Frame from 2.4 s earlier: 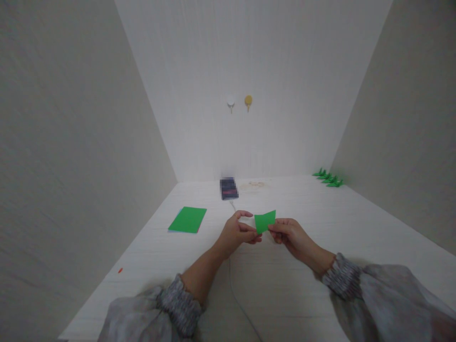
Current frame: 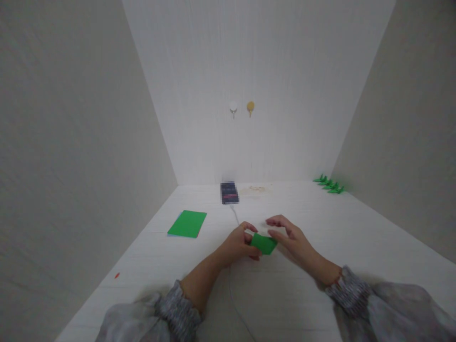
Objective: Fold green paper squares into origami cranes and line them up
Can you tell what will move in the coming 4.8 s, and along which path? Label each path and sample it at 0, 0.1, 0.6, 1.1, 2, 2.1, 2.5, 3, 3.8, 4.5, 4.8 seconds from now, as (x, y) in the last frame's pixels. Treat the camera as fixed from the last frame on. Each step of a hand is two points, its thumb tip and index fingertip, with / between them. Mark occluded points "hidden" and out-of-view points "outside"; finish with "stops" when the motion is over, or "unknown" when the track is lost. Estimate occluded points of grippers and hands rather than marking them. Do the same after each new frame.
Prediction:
partly folded green origami paper: (264, 244) (263, 243) (265, 238) (264, 237) (266, 251) (267, 253) (271, 262) (263, 237) (264, 242) stops
left hand: (262, 253)/(255, 232) (263, 253)/(257, 233) (261, 231)/(255, 223) (256, 223)/(258, 228) (261, 230)/(261, 235) (261, 231)/(261, 237) (265, 238)/(264, 240) (255, 222)/(255, 226) stops
right hand: (270, 232)/(268, 226) (265, 240)/(263, 235) (265, 237)/(265, 234) (263, 234)/(255, 230) (265, 236)/(257, 238) (265, 236)/(259, 241) (265, 234)/(264, 242) (264, 231)/(268, 232) (265, 234)/(256, 229) (266, 239)/(255, 234) (266, 241)/(257, 237)

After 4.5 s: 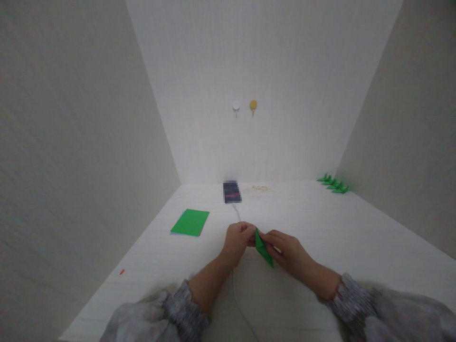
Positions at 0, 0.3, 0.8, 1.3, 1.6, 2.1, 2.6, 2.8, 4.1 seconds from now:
right hand: (266, 244)/(256, 237) (267, 245)/(258, 241) (266, 247)/(255, 240) (264, 249)/(254, 245) (265, 247)/(255, 246) (266, 237)/(261, 234) (263, 236)/(263, 242) (262, 237)/(264, 243) (263, 241)/(268, 245)

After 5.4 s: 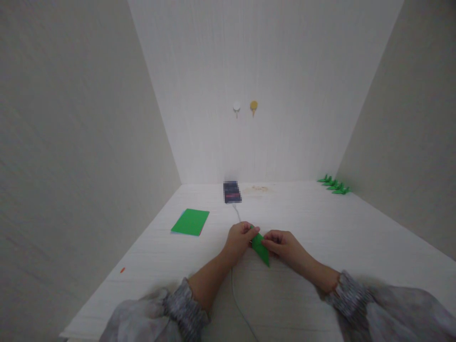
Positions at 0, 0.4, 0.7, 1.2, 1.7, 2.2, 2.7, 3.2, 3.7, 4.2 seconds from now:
left hand: (260, 228)/(256, 235) (261, 231)/(259, 228) (263, 233)/(260, 225) (264, 235)/(261, 226) (263, 230)/(261, 233) (266, 233)/(261, 237) (258, 226)/(254, 232) (264, 232)/(261, 235) (263, 231)/(262, 234) (260, 226)/(259, 231)

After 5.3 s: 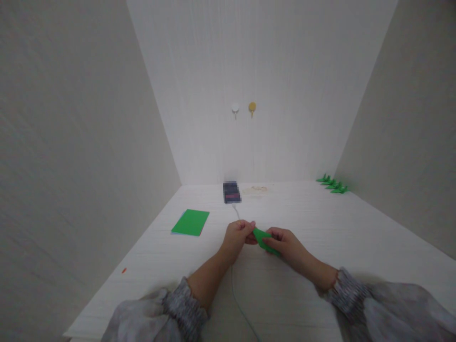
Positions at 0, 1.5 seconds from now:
left hand: (257, 222)/(255, 232) (264, 234)/(258, 224)

